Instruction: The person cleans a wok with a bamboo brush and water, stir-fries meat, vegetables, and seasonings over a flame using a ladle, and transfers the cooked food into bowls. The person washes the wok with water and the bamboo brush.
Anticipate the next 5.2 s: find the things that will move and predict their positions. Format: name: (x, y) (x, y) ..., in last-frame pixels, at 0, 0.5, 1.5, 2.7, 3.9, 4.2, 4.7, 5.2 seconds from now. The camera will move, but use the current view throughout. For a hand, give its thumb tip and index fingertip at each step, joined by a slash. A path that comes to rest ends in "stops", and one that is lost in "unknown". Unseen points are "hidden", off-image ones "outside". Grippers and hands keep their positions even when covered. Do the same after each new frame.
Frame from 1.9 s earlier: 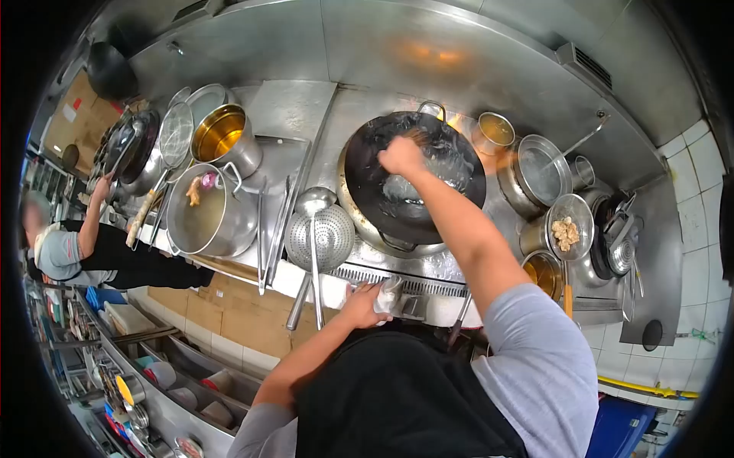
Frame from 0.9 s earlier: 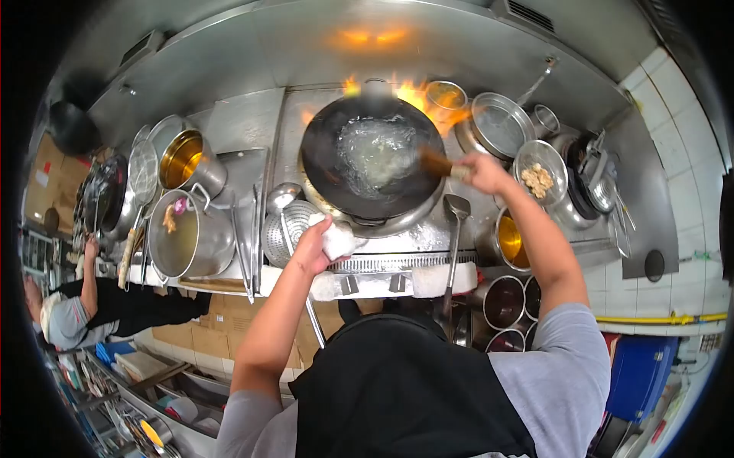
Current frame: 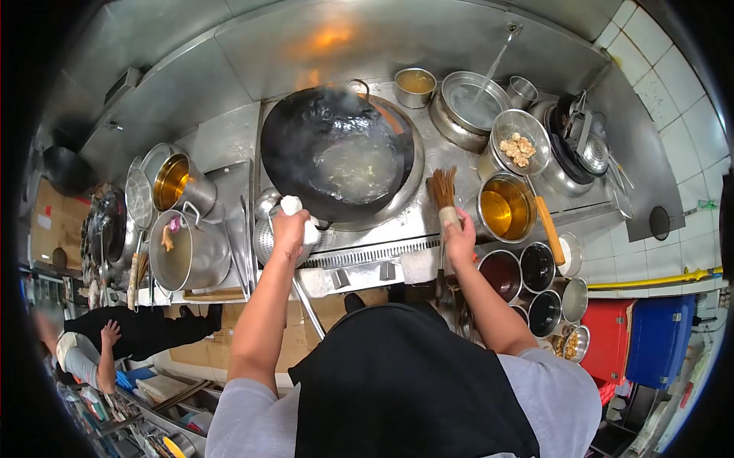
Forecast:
black wok: (337, 153) (348, 138) (342, 152) stops
bamboo wok brush: (444, 199) (414, 122) (340, 152) (441, 130) (424, 222) stops
white cloth: (299, 220) (299, 197) (335, 219) (356, 254) (365, 272) stops
long steel ladle: (268, 204) (268, 204) (268, 204) (268, 204) (199, 219) (207, 405) outside (208, 378)
small steel bowl: hidden hidden hidden hidden outside outside outside (229, 412)
chopped mixed vegetables: hidden hidden hidden hidden outside outside outside (232, 409)
left hand: (306, 214)/(304, 207) (307, 205)/(293, 190) (334, 206)/(336, 204) (357, 245)/(352, 236) (276, 396)/(282, 397) (279, 448)/(283, 444) outside (243, 429)/(243, 429)
right hand: (445, 222)/(454, 209) (407, 142)/(423, 131) (367, 173)/(357, 161) (431, 157)/(446, 134) (295, 369)/(301, 365) (277, 414)/(280, 409) (299, 438)/(297, 431) (298, 396)/(309, 389)

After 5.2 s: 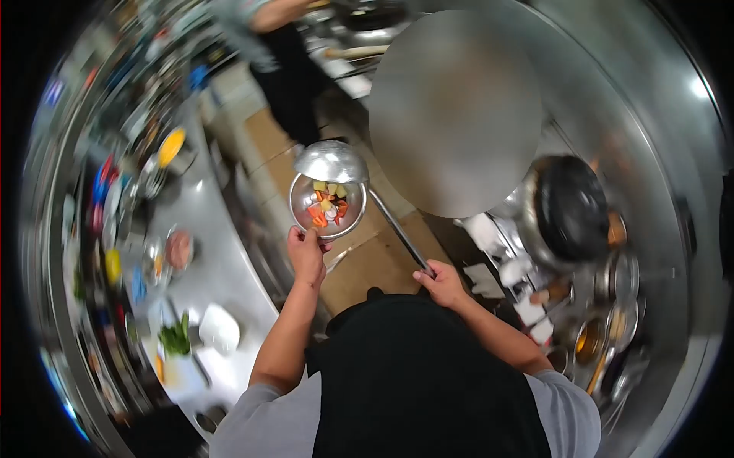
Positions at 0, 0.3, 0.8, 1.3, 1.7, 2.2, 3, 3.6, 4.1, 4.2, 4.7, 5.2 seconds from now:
long steel ladle: (333, 164) (516, 290) (544, 390) (606, 351) (615, 289) (605, 241) (596, 238) (570, 381) (570, 377) (570, 375) (567, 370) (580, 383)
small steel bowl: (328, 203) (486, 202) (569, 317) (573, 315) (562, 280) (590, 197) (602, 183) (559, 337) (540, 335) (540, 334) (544, 338) (557, 332)
chopped mixed vegetables: (328, 205) (476, 204) (551, 311) (552, 307) (536, 275) (565, 191) (566, 215) stops
left hand: (313, 227)/(312, 227) (460, 210)/(458, 208) (557, 305)/(556, 302) (563, 303)/(562, 302) (548, 267)/(547, 263) (578, 187)/(573, 185) (588, 180)/(586, 177) (555, 316)/(556, 316) (536, 318)/(537, 318) (535, 317)/(537, 317) (539, 320)/(540, 320) (550, 317)/(551, 316)
right hand: (414, 274)/(429, 280) (505, 312)/(507, 314) (549, 388)/(554, 384) (558, 387)/(559, 381) (589, 364)/(587, 350) (572, 305)/(572, 299) (562, 293)/(564, 290) (511, 404)/(515, 402) (509, 401)/(516, 401) (509, 403)/(515, 401) (519, 407)/(519, 400) (525, 425)/(526, 415)

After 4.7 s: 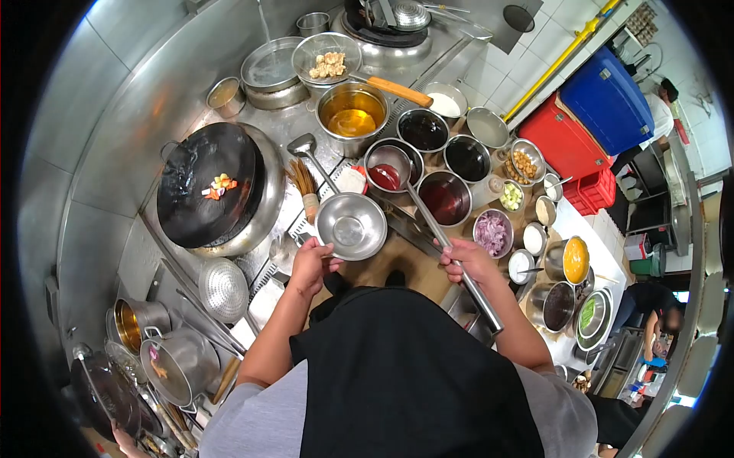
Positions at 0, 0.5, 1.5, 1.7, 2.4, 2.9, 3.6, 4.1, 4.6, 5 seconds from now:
long steel ladle: (389, 168) (405, 151) (217, 170) (205, 168) (211, 183) stops
small steel bowl: (351, 227) (339, 208) (253, 233) (231, 252) (212, 228) (190, 245) (180, 249) (183, 269) (188, 246) (189, 212)
mesh strainer with wooden handle: (327, 60) (327, 60) (327, 60) (327, 60) (330, 58) (326, 63) (214, 104) outside (262, 14) (339, 51)
fried meat pieces: (328, 65) (328, 65) (328, 65) (328, 65) (329, 64) (325, 68) (210, 166) (208, 183) stops
left hand: (330, 245)/(330, 242) (324, 228)/(322, 226) (251, 254)/(249, 254) (230, 275)/(229, 276) (218, 259)/(216, 257) (203, 276)/(200, 273) (196, 276)/(195, 277) (200, 296)/(198, 296) (200, 277)/(199, 278) (195, 243)/(194, 247)
right hand: (445, 249)/(436, 242) (470, 244)/(455, 236) (289, 224)/(280, 221) (272, 225)/(262, 207) (376, 108)/(380, 108) (308, 113)/(308, 114) (278, 173)/(265, 150) (193, 49)/(188, 24) (304, 105)/(304, 74) (362, 117)/(374, 96)

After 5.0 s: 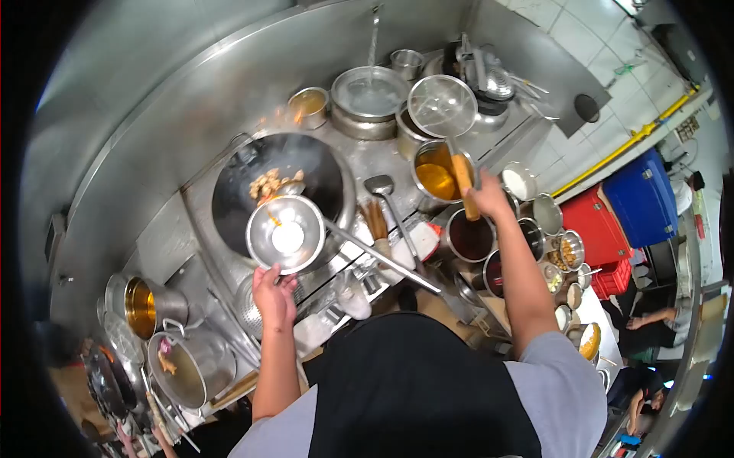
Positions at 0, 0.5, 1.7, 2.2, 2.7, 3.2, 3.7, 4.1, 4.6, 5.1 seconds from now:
long steel ladle: (291, 191) (305, 180) (553, 419) (537, 318) (501, 218) (539, 219) (608, 250) (591, 254) (591, 254) (598, 254)
small steel bowl: (286, 235) (251, 266) (518, 432) stops
mesh strainer with wooden handle: (443, 106) (424, 104) stops
left hand: (275, 265)/(271, 268) (249, 293)/(246, 295) (496, 423)/(497, 419) (456, 339)/(454, 331) (434, 304)/(423, 305) (428, 299)/(413, 280) (437, 327)/(431, 323) (561, 306)/(559, 302) (563, 281)/(565, 273) (558, 277)/(555, 271)
right hand: (468, 190)/(480, 172) (386, 288)/(376, 261) outside (510, 447)/(504, 423) (538, 366)/(522, 343) (555, 361)/(540, 338) (576, 347)/(580, 331) (567, 332)/(576, 317) (582, 331)/(582, 317) (583, 337)/(586, 323)

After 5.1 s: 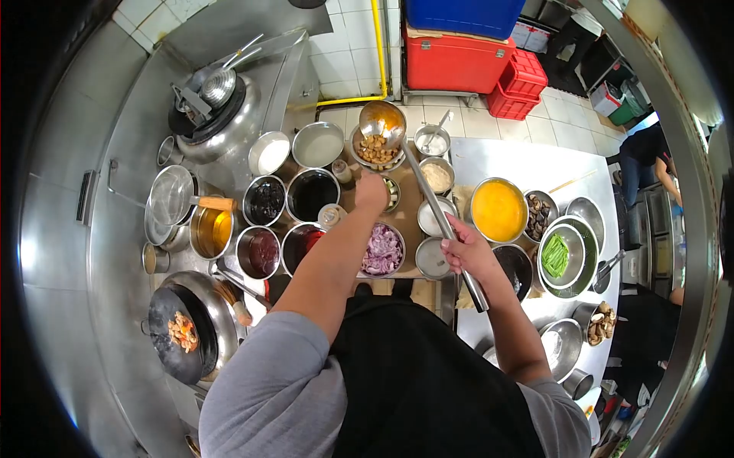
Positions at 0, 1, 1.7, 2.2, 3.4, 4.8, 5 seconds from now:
long steel ladle: (382, 125) (223, 172) (154, 341) (115, 282) (236, 160) (154, 169) (146, 178)
left hand: (378, 188)/(374, 183) (209, 274)/(207, 267) (186, 366)/(182, 363) (200, 324)/(196, 316) (282, 186)/(266, 172) (291, 308)/(306, 315) (290, 313)/(307, 319)
right hand: (443, 243)/(443, 214) (345, 291)/(340, 249) (211, 343)/(194, 330) (192, 321)/(183, 295) (296, 225)/(295, 198) (220, 204)/(215, 191) (209, 210)/(205, 196)

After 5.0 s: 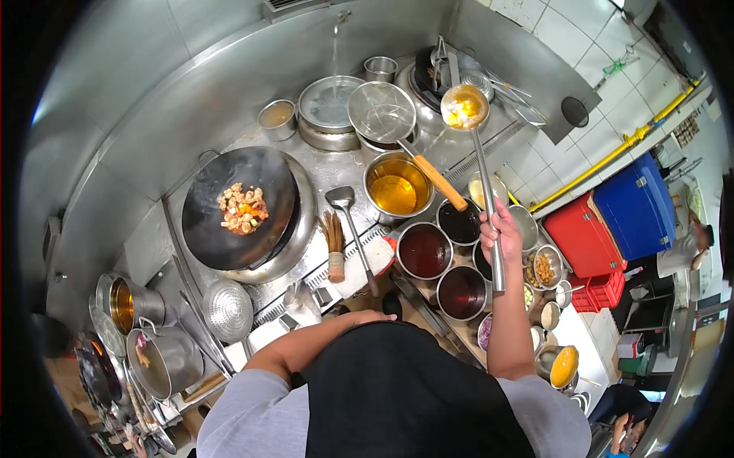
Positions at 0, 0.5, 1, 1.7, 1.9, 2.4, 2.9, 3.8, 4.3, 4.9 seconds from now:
black wok: (241, 208) (241, 208) (241, 208) (250, 233) (245, 215) (249, 233) (245, 225) (248, 229) (241, 218) (245, 219)
long steel ladle: (464, 108) (335, 135) (217, 201) (227, 265) (217, 219) (232, 254) (219, 238) (223, 256) (210, 257) (213, 234)
fried meat pieces: (242, 208) (242, 208) (242, 208) (249, 237) (238, 208) (243, 223) (229, 204) (238, 228) (229, 210) (226, 191)
left hand: (396, 316)/(393, 328) (343, 303)/(347, 293) (264, 277)/(252, 266) (264, 280)/(263, 286) (281, 271)/(278, 277) (267, 276)/(267, 281) (271, 283)/(271, 287) (256, 278)/(257, 281) (254, 283)/(254, 285) (267, 291)/(265, 293)
right hand: (496, 213)/(493, 195) (410, 227)/(400, 214) (304, 235)/(293, 231) (349, 291)/(326, 273) (307, 266)/(292, 247) (357, 281)/(332, 264) (340, 283)/(315, 260) (338, 299)/(316, 278) (320, 313)/(303, 287) (317, 304)/(300, 275)

